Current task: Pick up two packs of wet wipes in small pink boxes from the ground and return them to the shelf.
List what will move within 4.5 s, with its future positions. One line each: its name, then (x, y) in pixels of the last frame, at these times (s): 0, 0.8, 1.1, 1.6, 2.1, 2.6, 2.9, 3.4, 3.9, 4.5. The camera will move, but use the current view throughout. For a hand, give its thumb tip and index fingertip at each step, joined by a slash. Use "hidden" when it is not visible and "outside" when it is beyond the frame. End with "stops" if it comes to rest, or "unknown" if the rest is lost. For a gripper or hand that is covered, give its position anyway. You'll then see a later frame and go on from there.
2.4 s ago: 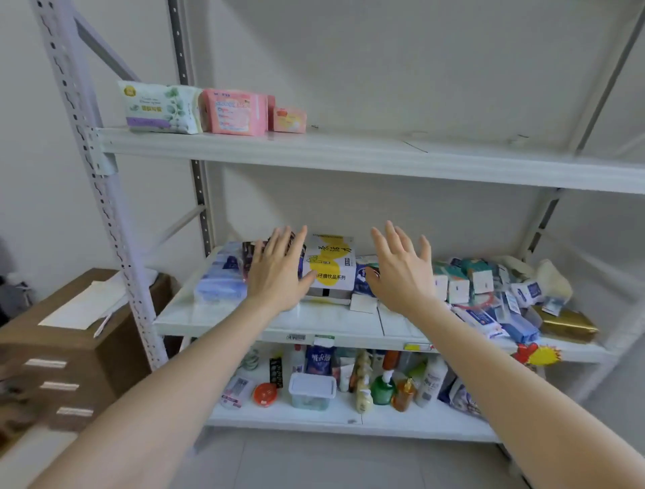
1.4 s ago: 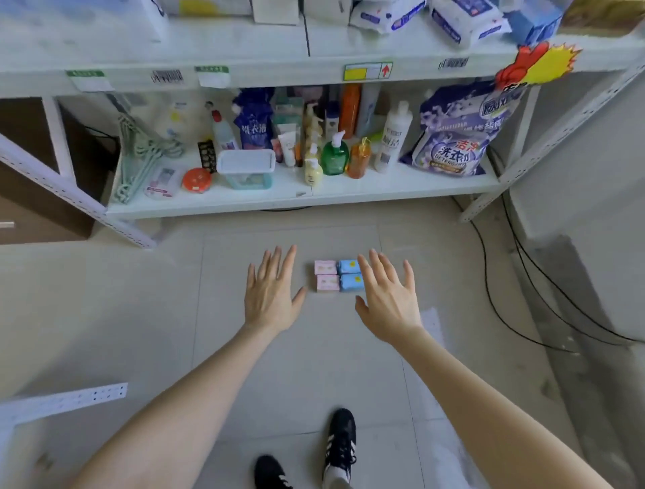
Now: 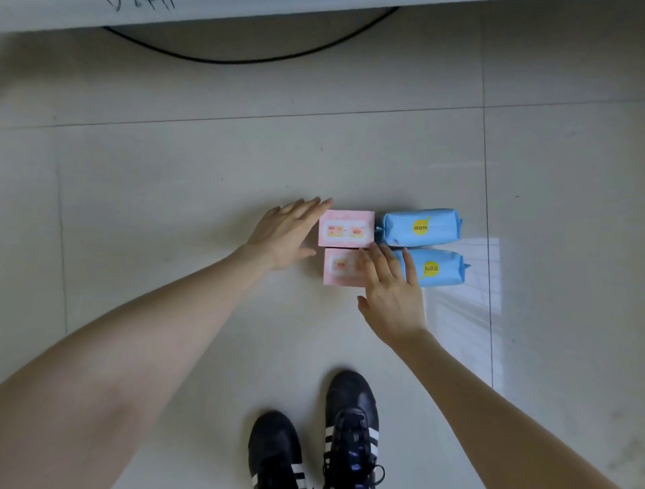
small pink wipes box: (347, 229) (339, 218) (308, 215) (167, 198) hidden hidden hidden hidden hidden hidden
small pink wipes box: (348, 267) (344, 273) (336, 284) (319, 357) hidden hidden hidden hidden hidden hidden
left hand: (316, 246)/(327, 194) (314, 236)/(317, 196) (281, 239)/(280, 195) (178, 287)/(145, 193) unknown
right hand: (370, 295)/(371, 252) (379, 293)/(373, 267) (378, 311)/(365, 271) (386, 396)/(362, 298) unknown

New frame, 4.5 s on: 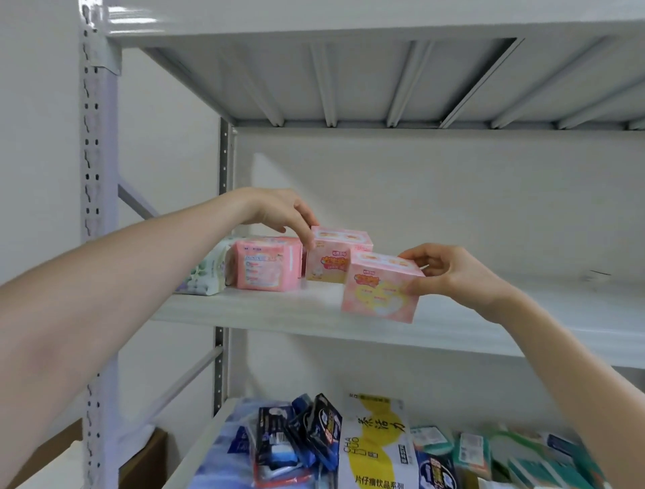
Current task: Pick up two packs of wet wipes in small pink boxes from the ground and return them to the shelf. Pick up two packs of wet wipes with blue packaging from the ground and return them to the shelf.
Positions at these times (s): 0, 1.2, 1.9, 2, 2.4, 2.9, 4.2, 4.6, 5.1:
small pink wipes box: (336, 254) (320, 267) hidden hidden hidden hidden hidden hidden hidden
small pink wipes box: (382, 286) (343, 276) (321, 274) (321, 274) (321, 273) (320, 275) hidden hidden hidden
left hand: (313, 251)/(320, 238) (308, 262)/(312, 252) (311, 261)/(307, 261) (311, 261)/(306, 261) (312, 264)/(308, 262) (318, 255)/(312, 233) outside outside outside
right hand: (405, 292)/(396, 265) (358, 275)/(359, 257) (336, 273)/(345, 254) (336, 273)/(345, 254) (335, 271)/(345, 254) (349, 274)/(361, 253) outside unknown

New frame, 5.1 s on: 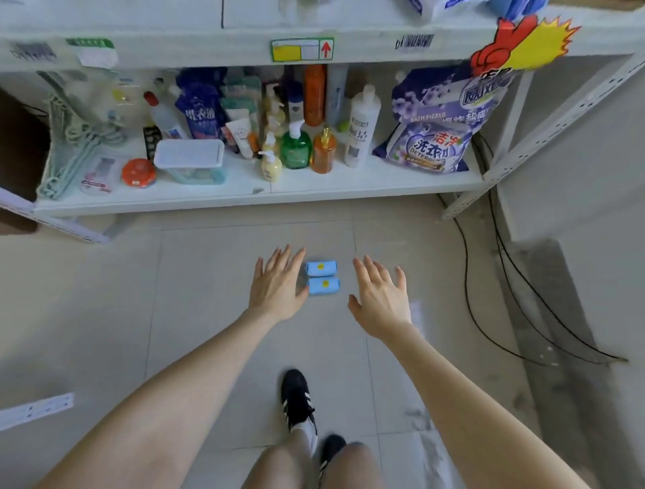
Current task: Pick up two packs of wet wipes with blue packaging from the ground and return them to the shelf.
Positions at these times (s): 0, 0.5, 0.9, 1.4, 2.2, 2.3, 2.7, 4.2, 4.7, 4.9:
blue wipes pack: (321, 268) (321, 268) (321, 268) (324, 267) (312, 256) (311, 253) (289, 249) hidden hidden hidden
left hand: (308, 282)/(300, 244) (307, 278)/(303, 254) (309, 274)/(308, 252) (313, 273)/(316, 260) (300, 267)/(298, 255) (299, 264)/(296, 251) (276, 265)/(269, 244) unknown
right hand: (353, 293)/(359, 256) (334, 291)/(339, 268) (332, 297)/(334, 275) (334, 299)/(330, 288) (341, 293)/(337, 283) (342, 289)/(339, 278) (344, 294)/(336, 277) unknown

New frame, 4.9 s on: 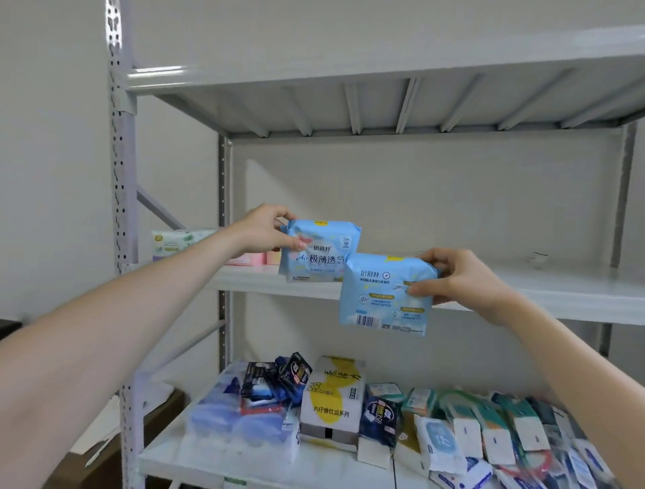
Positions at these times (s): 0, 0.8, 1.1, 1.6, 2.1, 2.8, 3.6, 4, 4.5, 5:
blue wipes pack: (319, 250) (318, 217) (329, 223) (326, 242) (324, 243) hidden hidden hidden hidden hidden
blue wipes pack: (387, 293) (354, 238) (361, 235) (352, 245) (350, 249) (330, 247) stops
left hand: (306, 249)/(300, 230) (312, 213)/(308, 206) (323, 219)/(320, 214) (324, 238)/(321, 235) (313, 239)/(322, 234) (314, 243)/(321, 233) (316, 241)/(319, 231) (320, 234)/(318, 219) (299, 257)/(295, 240) (254, 333)/(249, 302)
right hand: (409, 293)/(408, 271) (366, 237)/(368, 228) (371, 232)/(372, 224) (363, 243)/(364, 237) (360, 246)/(361, 240) (338, 245)/(343, 233) (336, 241)/(346, 233) (340, 241)/(351, 225) (333, 260)/(343, 245) (301, 320)/(310, 289)

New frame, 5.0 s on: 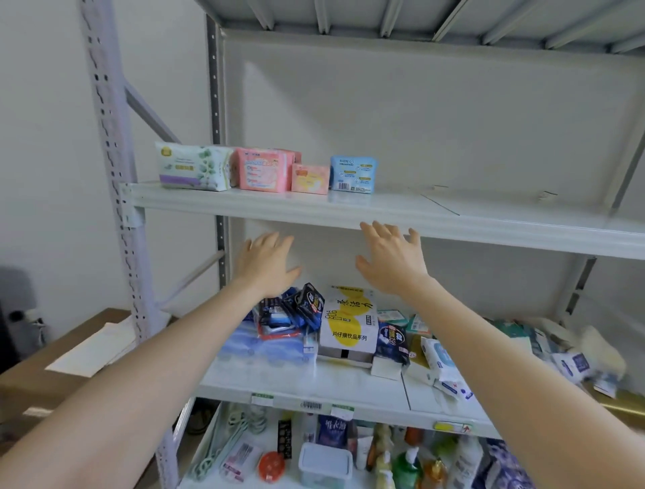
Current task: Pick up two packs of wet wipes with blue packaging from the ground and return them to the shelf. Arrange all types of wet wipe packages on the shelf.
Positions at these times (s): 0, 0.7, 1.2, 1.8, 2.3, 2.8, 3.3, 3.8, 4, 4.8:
left hand: (303, 265)/(291, 232) (160, 244)/(153, 210) (164, 190)/(141, 147) (183, 184)/(185, 150) (181, 185)/(188, 156) (183, 182)/(176, 151) (190, 182)/(168, 126) (241, 162)/(242, 117) (247, 156)/(252, 119) (255, 163)/(261, 150)
right hand: (359, 252)/(364, 220) (235, 232)/(250, 198) (211, 167)/(227, 138) (205, 165)/(225, 142) (200, 162)/(218, 143) (197, 162)/(220, 139) (253, 172)/(273, 145) (282, 166)/(303, 138) (276, 163)/(297, 134) (275, 164)/(288, 150)

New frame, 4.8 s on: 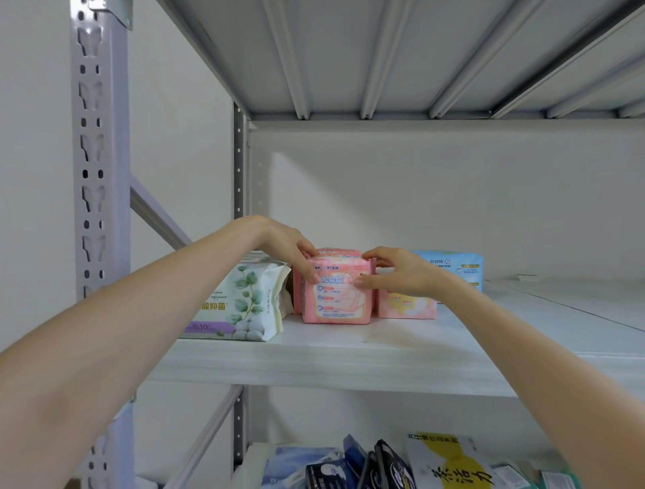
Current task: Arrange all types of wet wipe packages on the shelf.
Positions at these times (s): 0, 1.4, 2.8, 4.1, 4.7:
blue wipes pack: (453, 273) (453, 273) (453, 273) (442, 278) (440, 277)
large pink soft wipes pack: (338, 289) (322, 302) stops
left hand: (322, 279)/(319, 256) (396, 289)/(380, 262) (449, 253)/(428, 220) (425, 274)/(412, 254) (425, 274)/(408, 249)
right hand: (353, 279)/(360, 254) (420, 297)/(409, 279) (497, 243)/(487, 226) (457, 281)/(442, 267) (454, 281)/(449, 264)

